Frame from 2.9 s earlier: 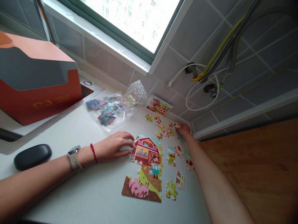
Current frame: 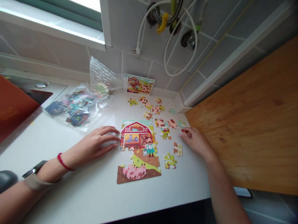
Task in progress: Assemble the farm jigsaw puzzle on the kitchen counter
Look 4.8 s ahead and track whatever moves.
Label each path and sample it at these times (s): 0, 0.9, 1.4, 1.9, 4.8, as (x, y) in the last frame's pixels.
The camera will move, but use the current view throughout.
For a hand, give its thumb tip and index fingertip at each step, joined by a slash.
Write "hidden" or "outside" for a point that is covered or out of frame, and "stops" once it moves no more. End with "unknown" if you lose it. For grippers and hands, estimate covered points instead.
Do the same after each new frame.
left hand: (115, 143)/(120, 142) (115, 143)/(118, 141) (114, 137)/(117, 137) (115, 134)/(116, 131) (160, 119)/(159, 115)
right hand: (180, 133)/(181, 129) (151, 116)/(150, 107) (152, 115)/(153, 110) (155, 111)/(155, 104) (184, 129)/(181, 124)

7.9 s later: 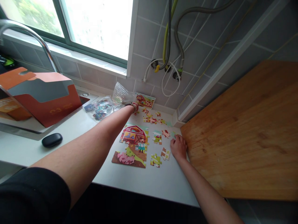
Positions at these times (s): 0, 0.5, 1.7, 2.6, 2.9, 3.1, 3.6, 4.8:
left hand: (143, 108)/(141, 106) (144, 115)/(144, 111) (132, 132)/(135, 133) (131, 132)/(134, 133) (130, 130)/(133, 131) (130, 130)/(133, 131) (131, 132)/(134, 133) (133, 139)/(133, 141)
right hand: (174, 139)/(174, 136) (174, 139)/(174, 135) (179, 143)/(178, 143) (157, 165)/(160, 152) (157, 165)/(160, 161) (158, 164)/(161, 161) (168, 159)/(167, 158) (165, 158)/(165, 160)

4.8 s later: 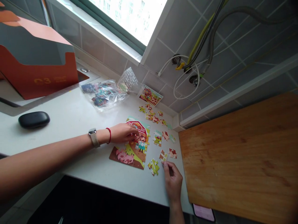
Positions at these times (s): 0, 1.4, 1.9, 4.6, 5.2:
left hand: (136, 136)/(135, 139) (134, 127)/(137, 127) (139, 159)/(155, 140) (145, 110)/(145, 107) (144, 110)/(144, 107)
right hand: (165, 163)/(163, 164) (165, 163)/(163, 163) (130, 149)/(141, 123) (145, 134)/(141, 139) (145, 135)/(144, 143)

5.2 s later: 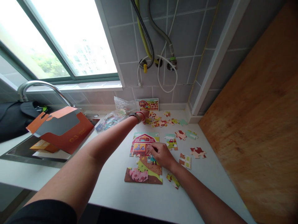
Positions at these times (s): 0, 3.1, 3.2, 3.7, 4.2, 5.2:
cow-patterned jigsaw piece: (152, 115) (152, 115) (152, 115) (152, 117) (153, 115) (156, 132)
left hand: (148, 120)/(148, 117) (158, 112)/(157, 110) (158, 112)/(157, 110) (156, 115)/(155, 113) (153, 112)/(155, 112) (152, 129)/(158, 122)
right hand: (149, 146)/(152, 154) (158, 136)/(156, 150) (157, 137)/(155, 150) (147, 147)/(150, 162) (149, 145)/(150, 159) (159, 135)/(160, 132)

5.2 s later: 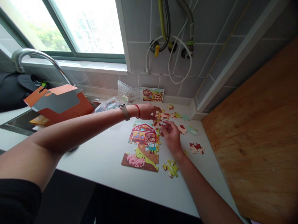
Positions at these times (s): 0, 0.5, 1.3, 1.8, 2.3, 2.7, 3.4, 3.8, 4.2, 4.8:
cow-patterned jigsaw piece: (157, 123) (169, 125) stops
left hand: (155, 120)/(161, 114) (151, 129)/(154, 128) (136, 130)/(138, 132) (138, 134)/(141, 138) (143, 148)/(150, 137) (144, 148)/(150, 137) (144, 148)/(150, 137) (144, 148)/(150, 137) (144, 147)/(150, 136) (141, 137)/(145, 135)
right hand: (161, 126)/(162, 123) (183, 119)/(186, 120) (183, 120)/(188, 122) (180, 124)/(181, 121) (178, 129)/(180, 124) (168, 117)/(168, 113) (168, 119)/(165, 112) (182, 116)/(184, 113) (176, 111)/(178, 108) (171, 109)/(174, 108)

